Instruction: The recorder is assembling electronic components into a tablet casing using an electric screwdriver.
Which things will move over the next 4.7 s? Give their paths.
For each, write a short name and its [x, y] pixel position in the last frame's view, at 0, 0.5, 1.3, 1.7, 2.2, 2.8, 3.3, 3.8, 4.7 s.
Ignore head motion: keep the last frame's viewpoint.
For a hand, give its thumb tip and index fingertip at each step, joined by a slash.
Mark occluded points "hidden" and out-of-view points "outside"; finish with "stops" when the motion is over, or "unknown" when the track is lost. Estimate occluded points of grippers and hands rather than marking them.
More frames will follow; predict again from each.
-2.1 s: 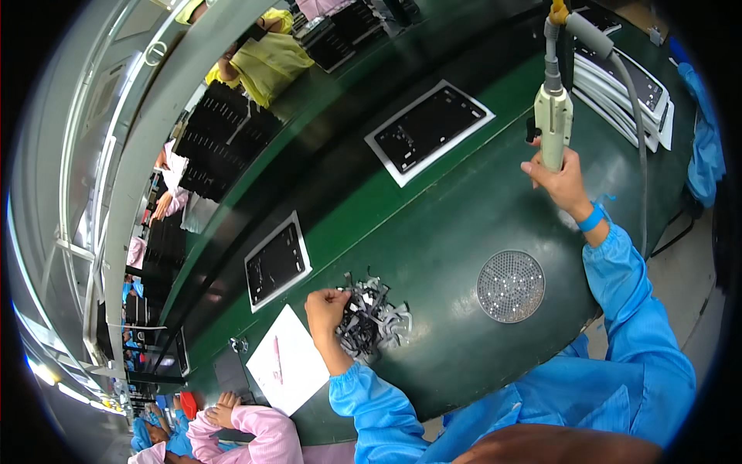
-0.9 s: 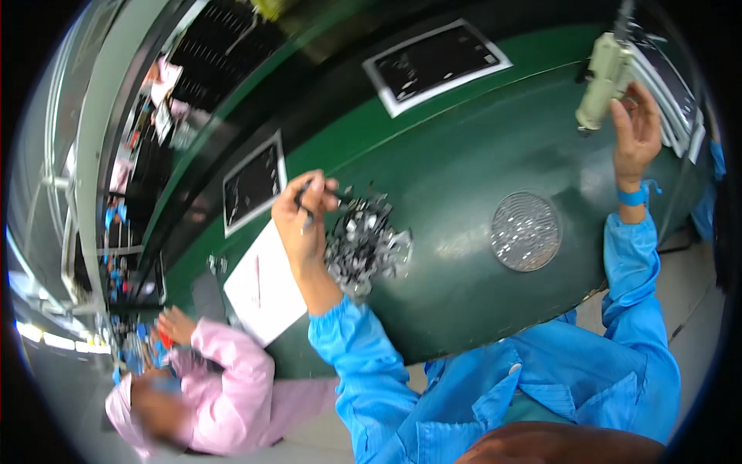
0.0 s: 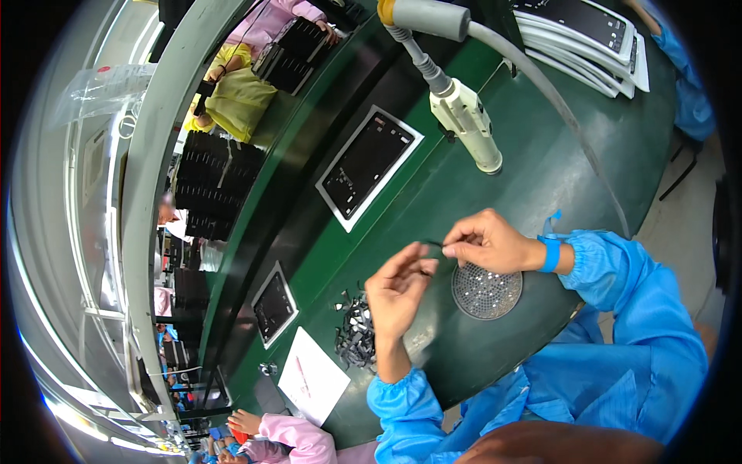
black tablet casing on white foam sheet: [368, 165] [368, 165] [368, 165] [368, 165] [347, 193] [423, 205] [420, 214] [424, 227] [424, 227]
black flex ribbon cable: [432, 244] [438, 183] [444, 189] [429, 169] [445, 195] [436, 194] [427, 214] [427, 216] [437, 226]
left hand: [429, 269]/[418, 247] outside/[153, 364] outside/[218, 451] [276, 303]/[254, 284] [355, 222]/[357, 212] [442, 247]/[438, 243] [447, 245]/[443, 235] [445, 250]/[450, 236] [452, 261]/[462, 244]
right hand: [450, 255]/[449, 254] [463, 210]/[461, 208] [468, 212]/[465, 209] [461, 206]/[462, 195] [459, 230]/[463, 226] [458, 208]/[457, 204] [466, 225]/[462, 226] [473, 223]/[462, 229] [476, 143]/[488, 72]

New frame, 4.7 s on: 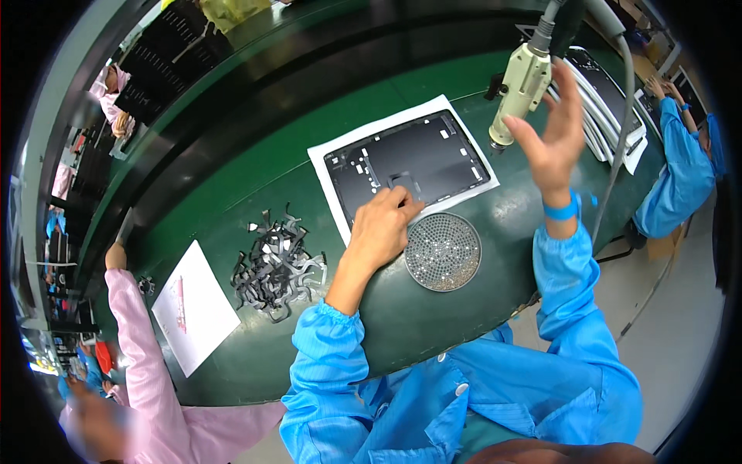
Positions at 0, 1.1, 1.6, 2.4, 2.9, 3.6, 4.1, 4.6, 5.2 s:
cream electric screwdriver: [521, 90] [478, 169] [488, 167] [465, 134] [461, 138] [481, 173] [508, 150] [452, 134] [453, 142]
right hand: [510, 110]/[559, 66] [423, 210]/[422, 187] [423, 215]/[423, 190] [413, 166]/[415, 145] [412, 172]/[414, 149] [421, 219]/[424, 197] [429, 190]/[430, 159] [402, 168]/[403, 147] [400, 177]/[401, 157]

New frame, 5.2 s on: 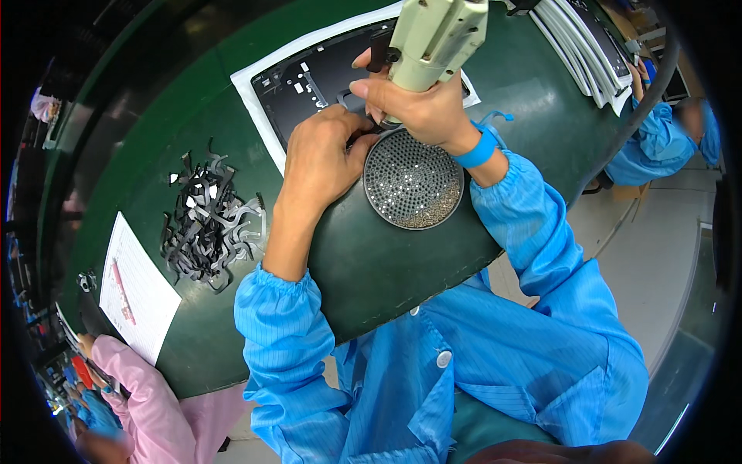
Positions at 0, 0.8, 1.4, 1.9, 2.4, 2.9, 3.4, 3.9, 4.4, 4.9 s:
cream electric screwdriver: [434, 44] [535, 37] [529, 32] [523, 28] [510, 17] [532, 13] outside [540, 2] [550, 9] outside
black tablet casing on white foam sheet: [345, 86] [347, 95] [255, 40] [200, 64] stops
black flex ribbon cable: [350, 93] [353, 92] [256, 10] hidden hidden hidden hidden hidden hidden hidden
left hand: [373, 140]/[371, 128] [282, 146]/[262, 158] [154, 70]/[136, 71] unknown
right hand: [359, 88]/[360, 61] [455, 45]/[463, 19] [448, 48]/[453, 21] [456, 40]/[468, 20] [457, 34]/[497, 3] [479, 27]/[562, 9] [473, 26]/[554, 5] [481, 31]/[560, 12] [486, 30]/[533, 13] [470, 25]/[529, 5]

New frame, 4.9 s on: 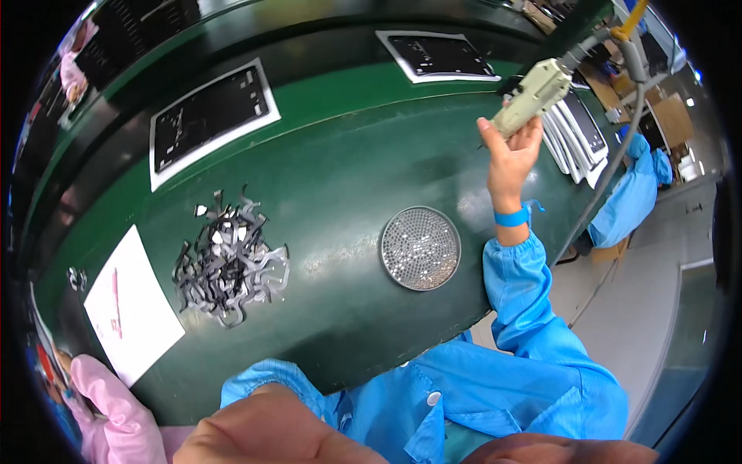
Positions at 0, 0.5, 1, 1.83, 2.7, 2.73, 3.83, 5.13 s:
right hand: [481, 121]/[528, 101] [474, 129]/[522, 108] [486, 115]/[521, 98] [489, 118]/[535, 102] [515, 125]/[562, 114] [516, 128]/[565, 116] [416, 215]/[411, 200] [411, 192]/[408, 192]

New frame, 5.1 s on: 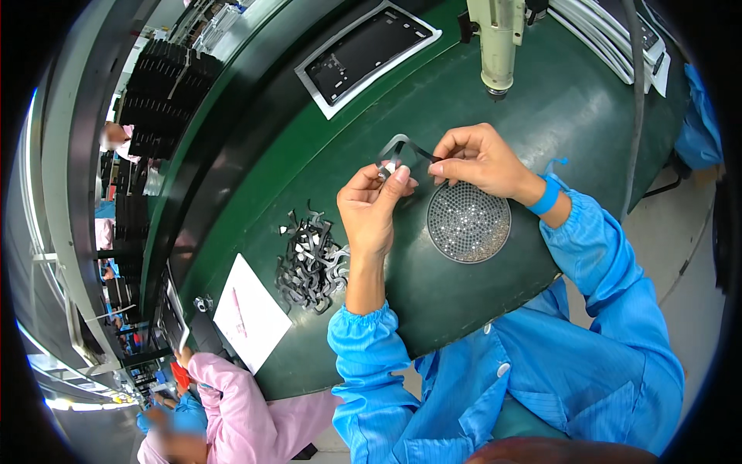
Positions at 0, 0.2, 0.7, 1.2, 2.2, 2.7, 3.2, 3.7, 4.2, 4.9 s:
black tablet casing on white foam sheet: [366, 55] [366, 55] [366, 55] [366, 55] [366, 55] [366, 55] [366, 55] [366, 55] [366, 55] [349, 109]
black flex ribbon cable: [401, 139] [426, 158] [432, 176] [444, 165] [411, 154] [426, 127] [443, 110] [408, 158] [410, 130] [458, 113]
small black flex strip: hidden hidden hidden hidden hidden [409, 190] [336, 264] hidden hidden hidden
left hand: [406, 174]/[400, 163] [427, 182]/[421, 174] [416, 177]/[431, 178] [425, 168]/[443, 176] [402, 167]/[418, 177] [396, 179]/[405, 186] [332, 266]/[325, 263] [426, 169]/[427, 171] [418, 145]/[423, 145] [379, 123]/[375, 119]
right hand: [433, 168]/[436, 166] [431, 171]/[428, 164] [438, 169]/[431, 166] [456, 170]/[453, 164] [427, 183]/[428, 174] [443, 131]/[442, 133] [466, 122]/[464, 125] [433, 167]/[429, 162] [450, 158]/[448, 158] [465, 132]/[466, 130]

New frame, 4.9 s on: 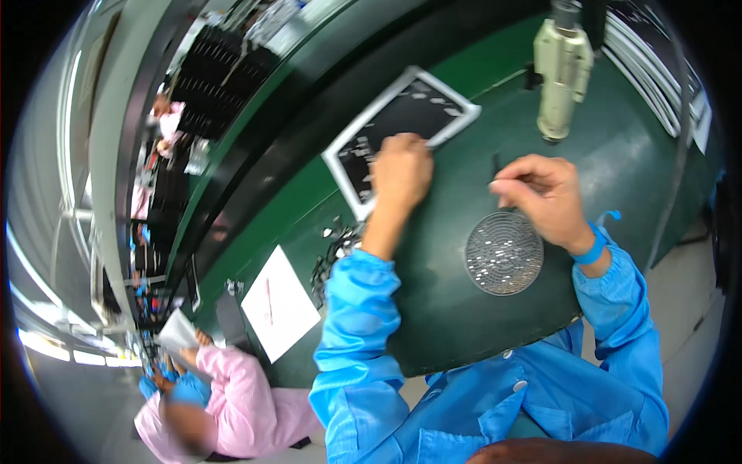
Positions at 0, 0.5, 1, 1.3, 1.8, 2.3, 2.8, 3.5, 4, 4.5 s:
cream electric screwdriver: [561, 75] [561, 75] [561, 75] [561, 75] [561, 75] [545, 79] [525, 164] [496, 163] [498, 166] [505, 136]
black tablet casing on white foam sheet: [397, 133] [445, 170] stops
black flex ribbon cable: [496, 166] [497, 163] [445, 169] [442, 183] stops
left hand: [424, 153]/[421, 148] [465, 216]/[460, 208] [458, 231]/[455, 227] [457, 228]/[449, 224] [454, 225]/[461, 216] [456, 223]/[465, 213] [460, 228]/[469, 217] [461, 232]/[465, 224] [459, 232]/[466, 223] [459, 232]/[474, 217]
right hand: [500, 186]/[502, 184] [505, 177]/[500, 171] [478, 188]/[476, 187] [480, 208]/[478, 207] [488, 208]/[478, 205] [512, 107]/[502, 59] [593, 185]/[442, 138] [442, 221]/[437, 191] [441, 224]/[438, 193] [445, 184]/[444, 151]

